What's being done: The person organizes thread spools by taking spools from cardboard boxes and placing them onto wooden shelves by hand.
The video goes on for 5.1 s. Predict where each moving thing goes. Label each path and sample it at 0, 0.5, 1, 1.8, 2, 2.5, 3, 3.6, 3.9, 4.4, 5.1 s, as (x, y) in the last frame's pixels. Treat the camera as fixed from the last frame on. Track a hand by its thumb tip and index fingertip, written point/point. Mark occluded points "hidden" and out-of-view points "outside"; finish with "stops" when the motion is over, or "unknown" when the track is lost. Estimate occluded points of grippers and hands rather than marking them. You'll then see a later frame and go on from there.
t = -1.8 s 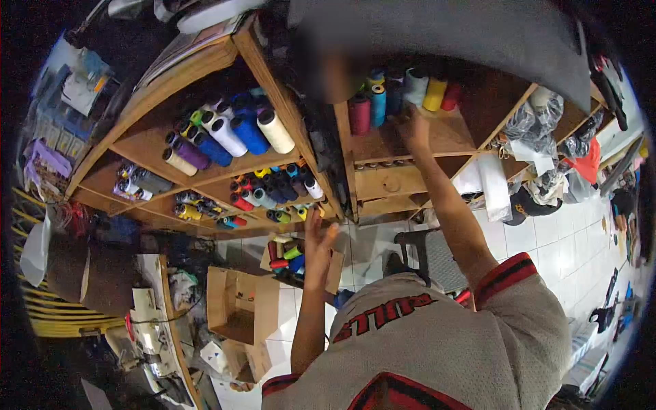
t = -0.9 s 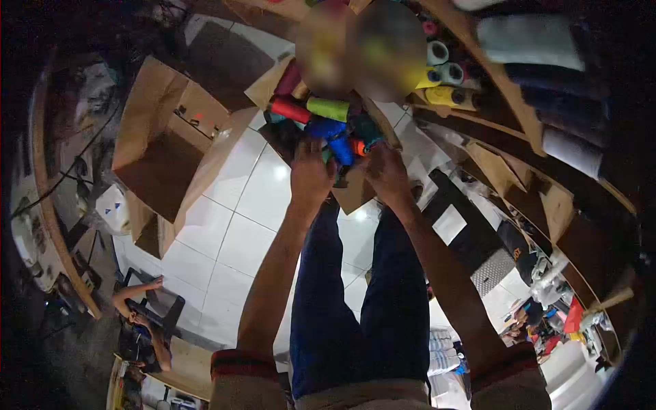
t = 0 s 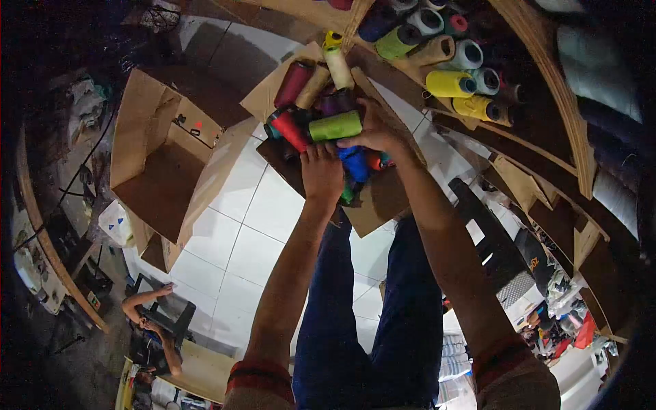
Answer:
lime green thread spool: (335, 126) (329, 129) (346, 137) (457, 297) outside hidden hidden hidden hidden hidden hidden
royal blue thread spool: hidden hidden (329, 175) (349, 248) (444, 385) outside hidden hidden hidden hidden hidden
purple thread spool: (336, 104) hidden hidden (453, 242) outside hidden hidden hidden hidden hidden hidden
left hand: (337, 165)/(324, 141) (350, 180)/(328, 164) (338, 194)/(322, 184) (354, 263)/(349, 215) outside/(482, 339) unknown
right hand: (342, 147)/(360, 99) (337, 149)/(334, 103) (348, 149)/(341, 105) (440, 313)/(492, 250) outside unknown

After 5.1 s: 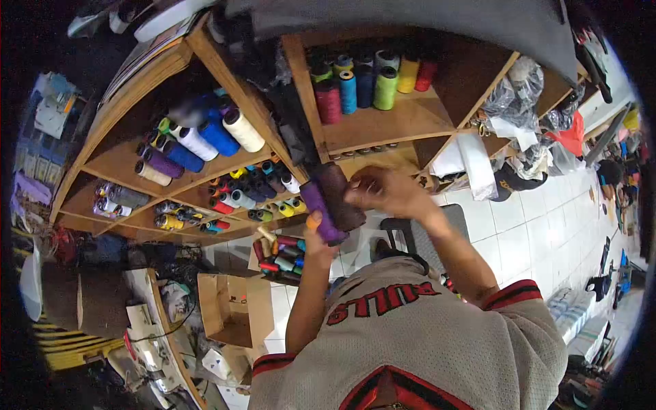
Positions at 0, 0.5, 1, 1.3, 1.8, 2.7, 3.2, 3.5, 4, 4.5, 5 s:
royal blue thread spool: (337, 201) (333, 199) (335, 205) (347, 200) (394, 183) (429, 91) stops
purple thread spool: (321, 213) (320, 219) (322, 224) (331, 218) (353, 208) (363, 206) (437, 131) (445, 96) stops
dark brown thread spool: (339, 197) (417, 99) (407, 85) stops
left hand: (319, 212)/(332, 191) (316, 221)/(331, 191) (319, 226)/(331, 197) (331, 220)/(338, 194) (358, 211)/(358, 188) (369, 209)/(359, 184) (409, 209)/(372, 154) (390, 217)/(356, 174) (339, 251)/(328, 231) (286, 269)/(283, 265) (284, 267)/(282, 256)
right hand: (354, 200)/(360, 185) (407, 111)/(421, 100) (401, 102)/(415, 90) (386, 172)/(382, 159) (412, 176)/(397, 166) (432, 101)/(446, 89) (446, 119)/(453, 112) (451, 83)/(447, 77) (397, 146)/(398, 139) (301, 263)/(295, 246) (306, 261)/(303, 252)

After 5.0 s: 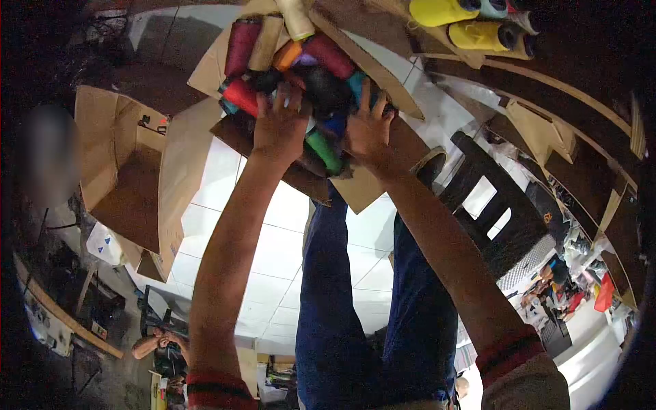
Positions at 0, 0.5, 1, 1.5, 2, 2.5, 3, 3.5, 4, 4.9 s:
large royal blue thread spool: (336, 125) (386, 142) hidden hidden hidden hidden hidden hidden hidden hidden
teal thread spool: (361, 90) (437, 149) hidden hidden hidden hidden hidden hidden hidden hidden
pale grey-blue thread spool: (303, 121) (304, 114) outside hidden hidden hidden hidden hidden hidden hidden
left hand: (292, 127)/(304, 96) (291, 104)/(302, 86) unknown
right hand: (349, 136)/(353, 109) (373, 163)/(381, 109) unknown

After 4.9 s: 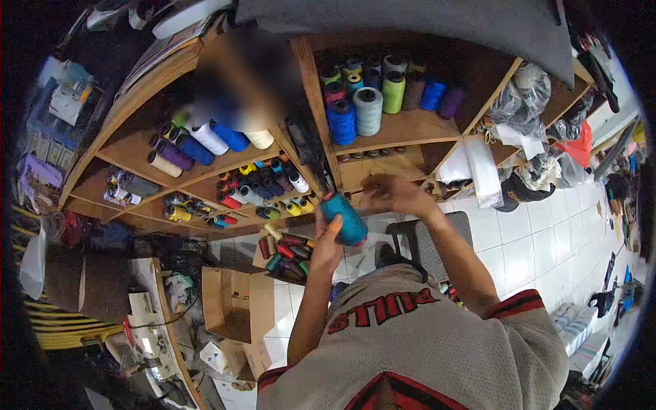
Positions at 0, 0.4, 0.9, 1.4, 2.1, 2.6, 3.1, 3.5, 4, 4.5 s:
teal thread spool: (343, 219) (401, 135) (396, 112) stops
dark brown thread spool: hidden hidden hidden hidden (297, 267) (298, 265) (291, 250) (279, 234) (428, 162) (419, 106)
emerald green thread spool: (304, 268) (304, 268) (304, 268) (304, 268) (303, 264) (298, 263) (292, 261) (278, 250) (329, 232) (354, 219)
dark brown thread spool: hidden hidden hidden hidden (277, 261) (291, 273) (268, 261) (267, 246) hidden hidden
left hand: (341, 217)/(333, 196) (361, 198)/(343, 172) (335, 229)/(322, 207) (290, 279)/(292, 274) (275, 264)/(274, 262) (283, 267)/(275, 267) (267, 271)/(263, 262) (286, 255)/(274, 237) (330, 237)/(326, 214) (359, 223)/(347, 200)
right hand: (369, 205)/(368, 184) (398, 154)/(408, 129) (393, 128)/(408, 107) (351, 259)/(351, 253) (295, 277)/(302, 260) (297, 275)/(299, 260) (286, 261)/(288, 254) (282, 248)/(283, 233) (434, 177)/(444, 156) (415, 110)/(428, 94)

